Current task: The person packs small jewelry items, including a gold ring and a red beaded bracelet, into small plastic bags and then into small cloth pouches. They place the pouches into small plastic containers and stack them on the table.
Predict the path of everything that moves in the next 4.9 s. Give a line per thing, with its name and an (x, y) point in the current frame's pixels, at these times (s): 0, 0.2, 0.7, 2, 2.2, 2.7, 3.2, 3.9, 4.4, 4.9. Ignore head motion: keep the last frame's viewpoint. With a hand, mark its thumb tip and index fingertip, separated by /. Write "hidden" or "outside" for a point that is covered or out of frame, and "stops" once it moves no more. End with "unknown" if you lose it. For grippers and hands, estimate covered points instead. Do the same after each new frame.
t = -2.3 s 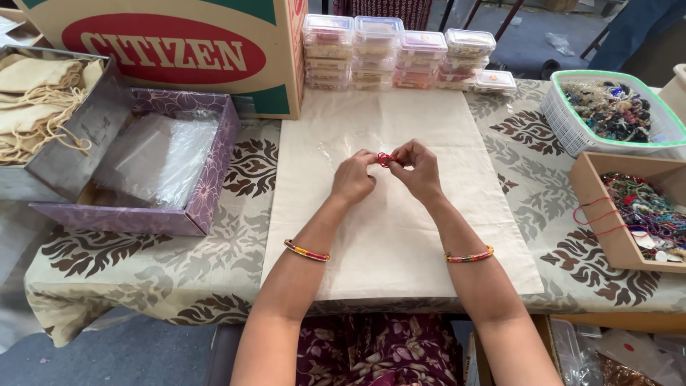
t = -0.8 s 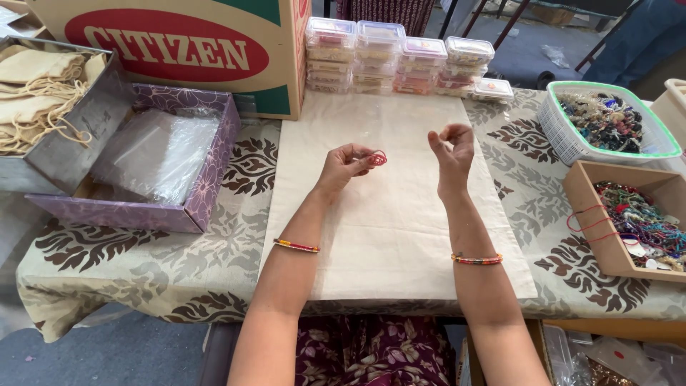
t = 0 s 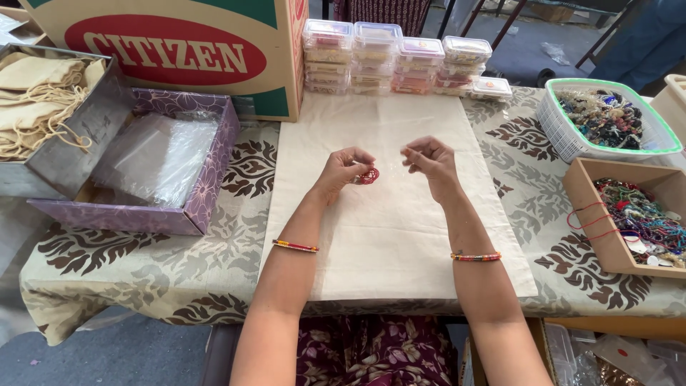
coiled red beaded bracelet: (368, 175) (367, 171) (366, 153) (372, 141) (370, 133) (376, 135) (385, 150) (377, 149) (380, 149) (381, 153)
small clear plastic bag: (388, 159) (386, 162) (386, 150) (388, 138) (388, 129) (401, 120) (386, 127) (382, 146) (384, 137) (383, 148)
left hand: (369, 166)/(371, 162) (365, 163)/(367, 159) (360, 154)/(360, 139) (365, 133)/(369, 132) (363, 130)/(367, 128) (376, 137)/(375, 134) (383, 143)/(384, 141) (370, 140)/(374, 139) (381, 140)/(378, 137) (377, 140)/(375, 137)
right hand: (408, 150)/(411, 146) (409, 156)/(409, 150) (412, 148)/(410, 145) (408, 133)/(406, 130) (416, 126)/(407, 122) (413, 127)/(415, 118) (393, 141)/(392, 139) (386, 151)/(381, 140) (388, 140)/(384, 140) (388, 141)/(386, 136)

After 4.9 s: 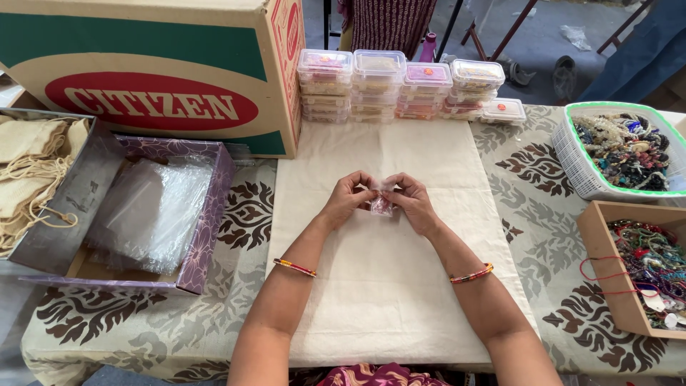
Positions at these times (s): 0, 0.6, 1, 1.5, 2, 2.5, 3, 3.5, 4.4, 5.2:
small clear plastic bag: (382, 202) (376, 194) (382, 185) (392, 186) (392, 184) (406, 174) (381, 177) (378, 184) hidden hidden
beige cloth drawstring pouch: hidden hidden hidden hidden (41, 145) (357, 150) (371, 175) (374, 173) (371, 175) (377, 173)
left hand: (375, 191)/(373, 186) (359, 184)/(368, 181) (376, 192)/(375, 184) (43, 116)/(39, 103) (42, 140)/(14, 142) (351, 164)/(349, 156) (368, 179)/(371, 171) (367, 188)/(378, 175) (368, 192)/(369, 186) (367, 189)/(366, 181)
right hand: (387, 192)/(385, 187) (384, 199)/(377, 186) (384, 189)/(380, 179) (389, 185)/(386, 179) (391, 183)/(388, 177) (402, 177)/(401, 171) (389, 183)/(400, 178) (384, 189)/(384, 192) (379, 195)/(383, 186) (378, 194)/(383, 183)

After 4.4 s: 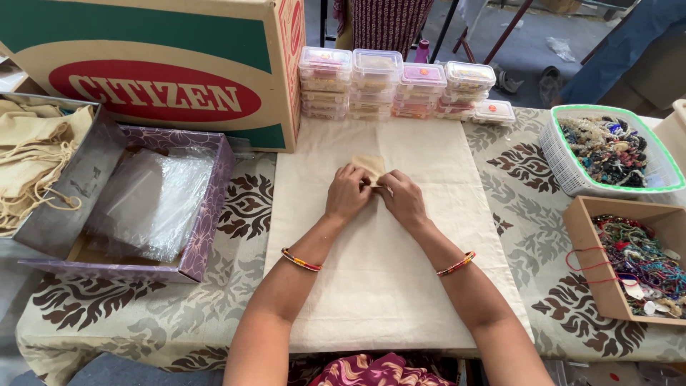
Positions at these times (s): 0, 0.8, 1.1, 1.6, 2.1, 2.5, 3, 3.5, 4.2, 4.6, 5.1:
beige cloth drawstring pouch: (369, 169) (375, 168) (371, 170) (371, 173) (371, 172) (373, 178) (371, 177) (367, 175) (368, 191) (373, 182) (373, 181)
left hand: (366, 185)/(366, 180) (365, 182)/(364, 175) (366, 184)/(365, 178) (367, 183)/(366, 178) (366, 183)/(365, 178) (364, 203)/(358, 172) (343, 193)/(342, 186) (355, 197)/(360, 194) (367, 166)/(357, 143) (358, 164)/(366, 153) (356, 165)/(371, 157)
right hand: (377, 188)/(380, 179) (375, 188)/(380, 177) (375, 187)/(385, 173) (376, 185)/(379, 172) (376, 186)/(380, 176) (400, 193)/(399, 177) (414, 192)/(414, 190) (370, 197)/(370, 191) (366, 206)/(364, 189) (357, 216)/(355, 203) (359, 215)/(360, 211)

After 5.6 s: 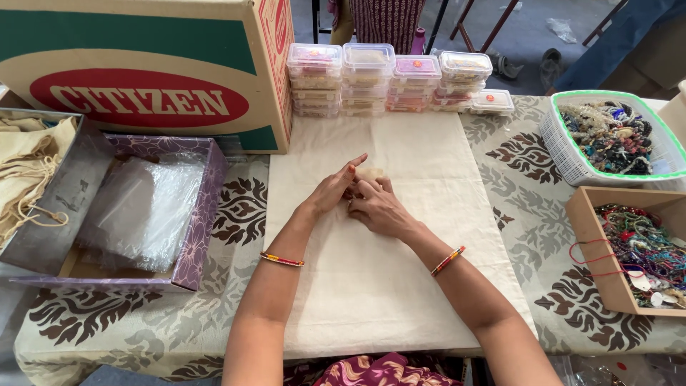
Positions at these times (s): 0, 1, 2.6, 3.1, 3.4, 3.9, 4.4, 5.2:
beige cloth drawstring pouch: (368, 179) (366, 191) (362, 170) (362, 172) (364, 171) (357, 168) (358, 152) (369, 153)
clear plastic container with red sticker: hidden hidden hidden hidden hidden outside (373, 184) (384, 191)
left hand: (350, 166)/(364, 155) (363, 188)/(362, 183) (361, 184)/(360, 178) (361, 186)/(361, 180) (362, 185)/(362, 179) (356, 181)/(357, 175) (380, 202)/(362, 156) (386, 209)/(373, 161)
right hand: (353, 215)/(352, 211) (370, 192)/(371, 184) unknown

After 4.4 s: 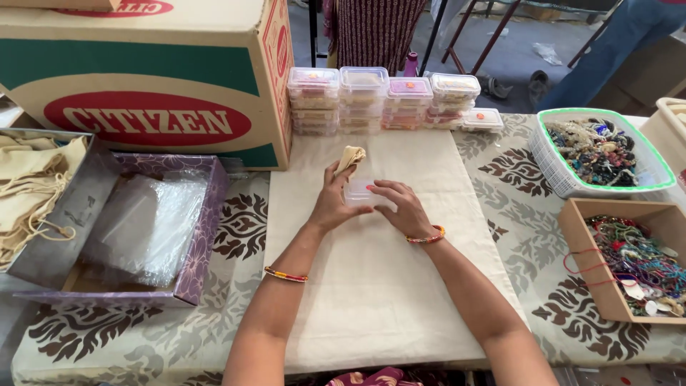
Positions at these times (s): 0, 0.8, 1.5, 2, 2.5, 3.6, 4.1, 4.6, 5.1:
beige cloth drawstring pouch: (349, 161) (360, 162) (387, 185) (383, 203) (381, 205) (377, 201) (376, 200) (384, 198) hidden
clear plastic container with red sticker: (364, 192) (377, 197) (382, 214) (368, 191) (374, 194) (385, 192) (380, 195) (386, 194) (388, 190)
left hand: (371, 209)/(353, 165) (378, 215)/(364, 170) (375, 231)/(378, 188) (366, 211)/(357, 181) (365, 209)/(359, 186) (371, 224)/(362, 176) (368, 211)/(367, 192) (369, 203)/(367, 182) (375, 206)/(372, 175)
right hand: (377, 208)/(370, 187) (376, 212)/(378, 184) (389, 195)/(396, 171) (392, 204)/(386, 200) (394, 202)/(391, 197) (382, 215)/(390, 209) (378, 215)/(382, 199) (392, 205)/(407, 176) (404, 193)/(404, 172)

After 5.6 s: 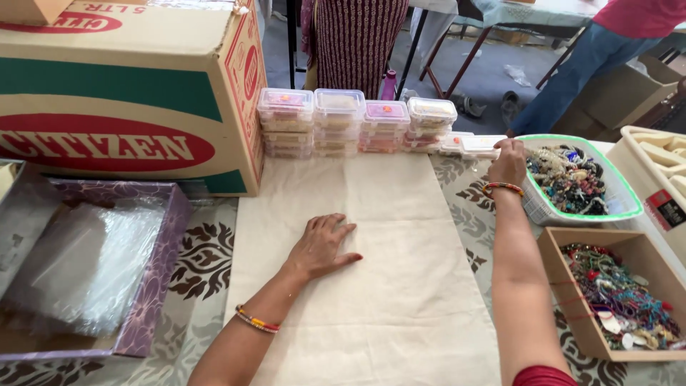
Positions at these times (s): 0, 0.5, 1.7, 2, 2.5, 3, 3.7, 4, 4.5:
clear plastic container with red sticker: (485, 145) (466, 135) (471, 145) stops
small clear plastic bag: hidden hidden (109, 262) (291, 219) (331, 204) (329, 206) hidden hidden hidden
red beaded string bracelet: hidden hidden hidden hidden (614, 264) (661, 233) (374, 213) (372, 207) (370, 226)
left hand: (360, 259)/(352, 226) (361, 260)/(352, 226) (180, 249)/(158, 236) (314, 245)/(302, 233) (376, 236)/(366, 232) (370, 240)/(363, 235) (360, 222)/(360, 221) (343, 209)/(340, 206) (354, 218)/(352, 205)
right hand: (497, 159)/(496, 146) (475, 150)/(480, 140) (441, 226)/(443, 208) (595, 259)/(613, 248) (615, 244)/(627, 239) outside (404, 193)/(402, 198) (401, 201)/(400, 201) (389, 206)/(387, 205)

